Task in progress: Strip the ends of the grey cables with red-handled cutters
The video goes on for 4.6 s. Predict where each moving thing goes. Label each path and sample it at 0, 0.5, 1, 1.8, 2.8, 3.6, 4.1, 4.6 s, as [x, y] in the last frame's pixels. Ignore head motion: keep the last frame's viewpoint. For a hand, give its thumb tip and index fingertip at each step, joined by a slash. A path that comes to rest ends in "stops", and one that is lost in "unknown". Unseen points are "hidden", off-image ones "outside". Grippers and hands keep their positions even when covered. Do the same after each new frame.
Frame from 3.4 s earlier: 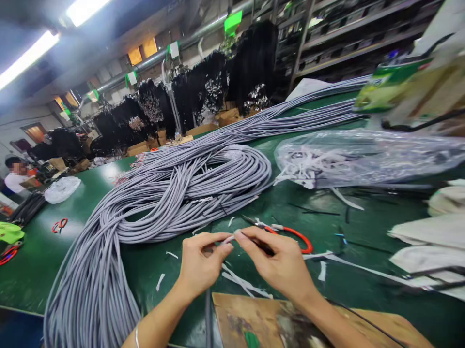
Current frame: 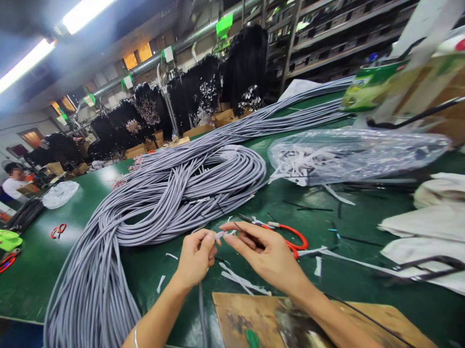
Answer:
red-handled cutters: [279, 230] [279, 230] [279, 230] [279, 230] [233, 227] [235, 242] [244, 231] [241, 244]
grey cable: [201, 292] [213, 286] [207, 294] [204, 291] [187, 276] [197, 280] [207, 291] [207, 292]
thin black stick: [251, 238] [252, 238] [247, 231] hidden [231, 266] stops
left hand: [221, 232]/[220, 246] [229, 241]/[232, 254] [232, 254]/[243, 262] [227, 240]/[229, 251] [196, 220]/[200, 224] [209, 229]/[208, 235] [232, 248]/[215, 248] [217, 228]/[220, 233]
right hand: [223, 232]/[219, 231] [227, 237]/[229, 247] [232, 236]/[239, 247] [227, 237]/[226, 251] [229, 222]/[229, 218] [222, 232]/[236, 246] [218, 235]/[236, 233] [225, 237]/[232, 243]

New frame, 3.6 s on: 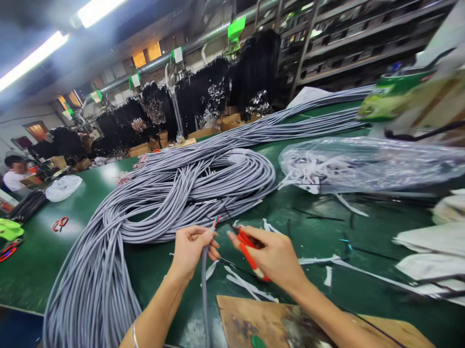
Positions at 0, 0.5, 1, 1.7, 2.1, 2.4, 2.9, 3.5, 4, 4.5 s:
red-handled cutters: [246, 245] [258, 233] [253, 247] [254, 249] [251, 251] [253, 248] [249, 250] [268, 238] [243, 252] [245, 257]
grey cable: [204, 280] [214, 292] [213, 293] [218, 291] [215, 292] [221, 291] [219, 290] [226, 293] [202, 293] [201, 294]
left hand: [220, 229]/[216, 236] [242, 251]/[222, 249] [226, 229]/[228, 235] [213, 226]/[217, 239] [223, 227]/[221, 232] [219, 227]/[216, 236] [218, 228]/[212, 234] [243, 253]/[236, 246] [206, 243]/[226, 246] [207, 245]/[225, 254]
right hand: [230, 234]/[244, 249] [228, 236]/[245, 236] [234, 239]/[240, 245] [235, 238]/[240, 245] [232, 240]/[241, 249] [236, 239]/[243, 247] [235, 240]/[243, 250] [239, 231]/[254, 241] [227, 244]/[231, 246] [235, 248]/[238, 256]

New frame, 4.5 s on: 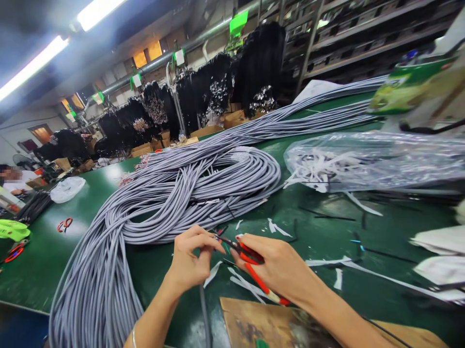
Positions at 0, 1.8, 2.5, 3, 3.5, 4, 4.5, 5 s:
red-handled cutters: [248, 260] [260, 243] [274, 244] stops
grey cable: [203, 298] [212, 310] outside stops
grey cable: hidden hidden hidden [112, 225] [174, 303] outside [192, 315] [226, 256]
thin black stick: [246, 272] [246, 272] hidden hidden hidden hidden hidden [279, 235]
left hand: [209, 246]/[227, 256] [222, 252]/[221, 256] [164, 224]/[163, 221] [106, 193]/[109, 209] [149, 326]/[140, 344] [164, 281]/[174, 282] [237, 240]/[236, 237] [248, 253]/[250, 243]
right hand: [238, 250]/[242, 259] [259, 236]/[263, 243] [240, 269]/[244, 277] [235, 246]/[230, 250] [209, 242]/[202, 223] [199, 279]/[195, 282] [233, 234]/[236, 235] [241, 234]/[246, 240]

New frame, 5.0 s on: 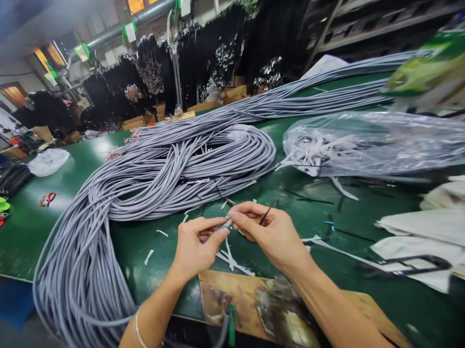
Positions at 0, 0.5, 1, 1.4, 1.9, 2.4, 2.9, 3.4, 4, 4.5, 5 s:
grey cable: [207, 233] [195, 222] [201, 232] [200, 229] [171, 251] [169, 255] [195, 214] [200, 216] [170, 247] [200, 217] [189, 205]
thin black stick: [265, 215] [247, 228] [246, 230] [243, 233] [247, 221] [251, 226] [253, 232] [253, 231] [252, 238] [248, 226] [242, 247]
left hand: [229, 230]/[231, 221] [210, 213]/[212, 206] [219, 221]/[225, 216] [213, 219]/[221, 216] [216, 212]/[222, 212] [216, 214]/[224, 207] [206, 205]/[212, 201] [211, 209]/[216, 204] [217, 218]/[222, 212] [215, 209]/[219, 207] [201, 202]/[208, 205]
right hand: [226, 213]/[229, 218] [224, 214]/[219, 223] [224, 214]/[218, 231] [223, 217]/[217, 226] [223, 209]/[222, 222] [231, 210]/[225, 222] [232, 212]/[228, 219] [232, 212]/[229, 218] [228, 221]/[225, 234] [232, 208]/[230, 220] [224, 227]/[221, 240]

